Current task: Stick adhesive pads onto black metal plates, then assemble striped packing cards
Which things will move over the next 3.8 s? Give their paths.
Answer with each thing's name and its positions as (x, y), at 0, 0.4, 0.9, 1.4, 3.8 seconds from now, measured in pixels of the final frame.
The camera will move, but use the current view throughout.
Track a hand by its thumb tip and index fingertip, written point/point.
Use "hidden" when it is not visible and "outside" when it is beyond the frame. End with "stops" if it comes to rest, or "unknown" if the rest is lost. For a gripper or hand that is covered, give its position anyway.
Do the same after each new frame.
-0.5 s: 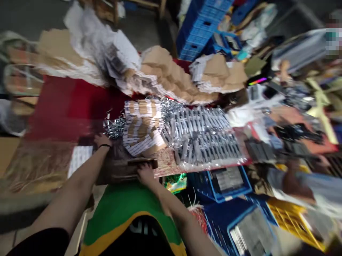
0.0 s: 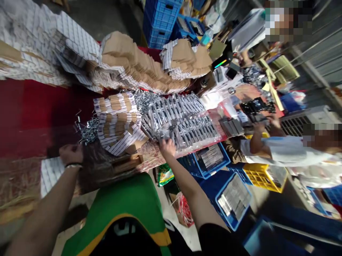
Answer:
striped cardboard box: (127, 164) (130, 165) (123, 166) (125, 169) (72, 174)
plastic-wrapped metal plate: (166, 137) (157, 162) (125, 167) hidden hidden
right hand: (162, 145)/(164, 141) (148, 162)/(150, 157) (135, 164)/(136, 159) (133, 168)/(131, 162) (124, 194)/(124, 183)

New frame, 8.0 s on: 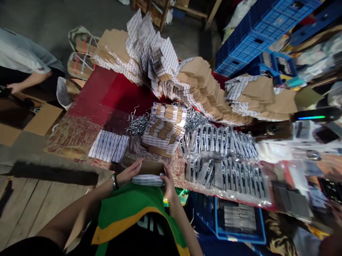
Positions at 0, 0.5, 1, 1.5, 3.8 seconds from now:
striped cardboard box: (149, 174) (144, 181) (158, 149) (161, 165) (140, 154)
left hand: (142, 169)/(145, 160) (142, 182)/(143, 174) (147, 145)/(145, 145) unknown
right hand: (162, 173)/(162, 163) (150, 183)/(152, 175) (157, 155)/(168, 145) (174, 168)/(174, 165) (167, 150)/(180, 145)

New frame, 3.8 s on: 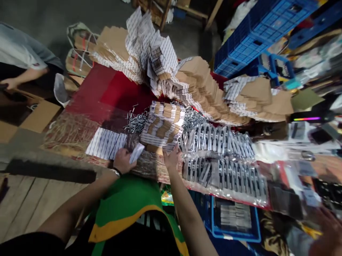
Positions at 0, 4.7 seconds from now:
striped cardboard box: (137, 153) (107, 143)
left hand: (135, 161)/(131, 156) (140, 164)/(147, 157)
right hand: (164, 150)/(177, 145) (155, 178)/(154, 162)

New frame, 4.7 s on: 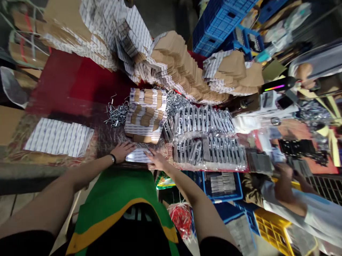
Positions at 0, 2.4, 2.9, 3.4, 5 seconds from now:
striped cardboard box: (139, 155) (92, 144) stops
striped cardboard box: hidden (127, 175) (132, 159) (143, 147) (137, 157)
left hand: (130, 157)/(136, 148) (119, 174)/(124, 171) (127, 163)/(129, 160) unknown

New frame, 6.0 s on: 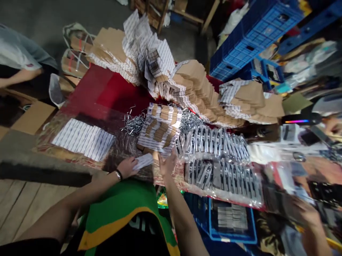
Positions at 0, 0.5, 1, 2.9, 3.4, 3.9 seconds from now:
striped cardboard box: (143, 161) (116, 150) stops
striped cardboard box: hidden (153, 150) (144, 171) (158, 163) (152, 162) (153, 164)
plastic-wrapped metal plate: hidden hidden hidden (188, 164) (152, 165) hidden
left hand: (137, 169)/(138, 162) (137, 149)/(133, 137) (135, 168)/(138, 157) (139, 151)/(137, 151) (143, 166)/(147, 158) (144, 164)/(149, 157)
right hand: (159, 156)/(169, 150) (160, 159)/(170, 146) (157, 171)/(156, 163) (180, 171)/(188, 168) (159, 173)/(160, 166) unknown

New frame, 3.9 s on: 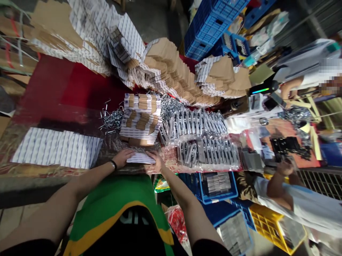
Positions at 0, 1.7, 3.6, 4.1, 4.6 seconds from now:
striped cardboard box: (141, 158) (104, 153) stops
striped cardboard box: hidden (142, 150) (152, 154) (148, 153) (145, 158)
plastic-wrapped metal plate: hidden hidden (200, 146) (152, 168) hidden
left hand: (131, 160)/(135, 152) (132, 145)/(131, 143) (119, 131)/(115, 133) (141, 160)/(143, 153) (136, 163)/(139, 152)

